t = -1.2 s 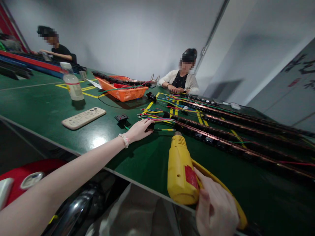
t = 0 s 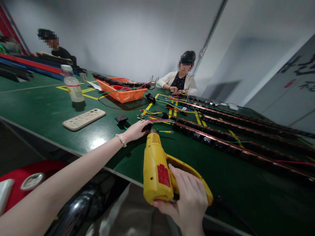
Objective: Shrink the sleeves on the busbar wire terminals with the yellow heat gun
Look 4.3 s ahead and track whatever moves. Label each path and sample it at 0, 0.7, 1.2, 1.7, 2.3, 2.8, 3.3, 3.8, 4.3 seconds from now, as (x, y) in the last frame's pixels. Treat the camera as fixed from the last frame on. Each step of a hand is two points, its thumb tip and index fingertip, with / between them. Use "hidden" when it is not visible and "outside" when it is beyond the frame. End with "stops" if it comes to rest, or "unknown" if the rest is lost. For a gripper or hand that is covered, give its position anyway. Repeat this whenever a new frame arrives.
yellow heat gun: (158, 170) (180, 168) (176, 168) (161, 168) (147, 169) (155, 172) (175, 169) (180, 168) (167, 167)
right hand: (152, 202)/(171, 166) (177, 191)/(194, 170) (167, 186)/(190, 172) (150, 189)/(174, 170) (135, 198)/(161, 169) (151, 205)/(170, 169) (172, 194)/(188, 170) (176, 188)/(194, 172) (158, 187)/(182, 172)

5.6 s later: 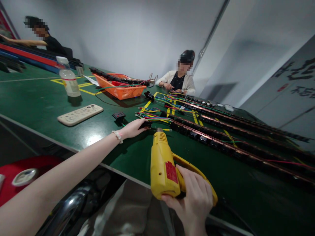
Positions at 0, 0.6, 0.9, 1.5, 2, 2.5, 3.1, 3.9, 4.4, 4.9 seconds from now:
yellow heat gun: (164, 167) (176, 166) (172, 167) (147, 167) (151, 168) (171, 168) (182, 169) (148, 168) (152, 168) (177, 169)
right hand: (160, 195)/(178, 167) (173, 191)/(189, 170) (166, 191)/(186, 170) (137, 196)/(162, 166) (149, 203)/(166, 166) (172, 198)/(185, 169) (217, 187)/(210, 182) (181, 182)/(177, 178) (190, 182)/(182, 176) (215, 189)/(206, 181)

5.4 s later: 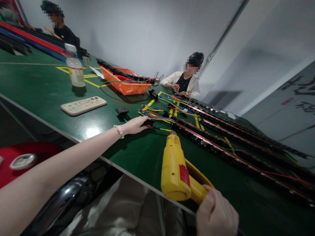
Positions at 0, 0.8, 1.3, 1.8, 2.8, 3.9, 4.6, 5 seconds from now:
yellow heat gun: (176, 170) (157, 168) (148, 169) (167, 171) (171, 167) (153, 172) (177, 170) (171, 169)
left hand: (148, 127)/(151, 121) (145, 126)/(150, 122) (145, 124)/(150, 122) (145, 123)/(151, 122) (146, 126)/(158, 122) (146, 124)/(154, 121) stops
right hand: (212, 195)/(204, 186) (192, 192)/(186, 184) (185, 189)/(179, 181) (203, 191)/(194, 184) (205, 195)/(200, 188) (193, 191)/(184, 182) (213, 196)/(205, 187) (207, 196)/(200, 188)

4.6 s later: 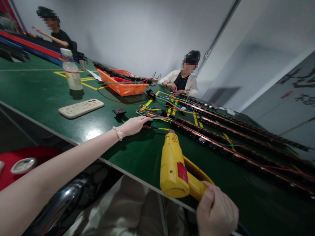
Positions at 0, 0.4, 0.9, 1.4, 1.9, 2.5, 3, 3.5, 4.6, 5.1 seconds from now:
yellow heat gun: (175, 167) (170, 166) (149, 166) (156, 168) (174, 168) (167, 166) (148, 166) (141, 166) (177, 167) (173, 166)
right hand: (211, 191)/(203, 183) (205, 191)/(199, 184) (185, 183)/(178, 177) (194, 186)/(185, 178) (212, 192)/(202, 183) (200, 192)/(197, 187) (181, 187)/(177, 182) (177, 185)/(172, 178) (212, 190)/(206, 183) (205, 190)/(202, 184)

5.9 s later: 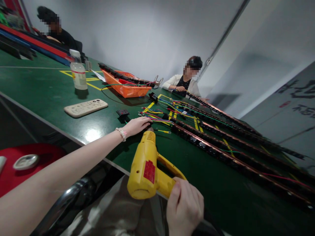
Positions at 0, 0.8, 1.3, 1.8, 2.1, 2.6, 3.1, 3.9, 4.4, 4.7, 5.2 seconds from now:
yellow heat gun: (145, 167) (173, 169) (176, 169) (159, 166) (145, 167) (149, 168) (171, 167) (161, 167) (144, 168) (150, 168) (171, 168)
right hand: (178, 185)/(173, 180) (210, 195)/(201, 186) (210, 196)/(204, 189) (189, 190)/(186, 185) (178, 187)/(173, 182) (186, 186)/(178, 179) (206, 193)/(199, 184) (193, 191)/(188, 186) (178, 186)/(172, 181) (187, 187)/(179, 180) (206, 191)/(199, 184)

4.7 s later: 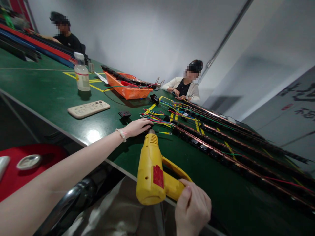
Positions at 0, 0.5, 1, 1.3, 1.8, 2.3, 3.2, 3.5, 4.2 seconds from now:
yellow heat gun: (152, 170) (172, 170) (173, 170) (173, 170) (173, 170) (173, 170) (173, 170) (174, 170) (167, 169)
black connector with green wire: (148, 127) (146, 126) (135, 110) (133, 112) (137, 114) stops
black connector with green wire: (125, 115) (125, 115) (124, 116) (123, 116) (122, 117) (125, 123) (135, 126) (139, 127) (147, 126)
left hand: (150, 126)/(153, 125) (148, 127)/(150, 125) (138, 112)/(137, 110) (137, 110)/(133, 107) (133, 109)/(129, 113) (138, 121)/(137, 112) (143, 125)/(143, 124) (142, 127)/(148, 123) (147, 130)/(151, 123)
right hand: (189, 189)/(181, 182) (207, 195)/(200, 187) (208, 195)/(201, 187) (208, 195)/(201, 188) (207, 195)/(201, 187) (207, 194)/(200, 187) (207, 195)/(201, 188) (207, 194)/(201, 187) (198, 193)/(194, 188)

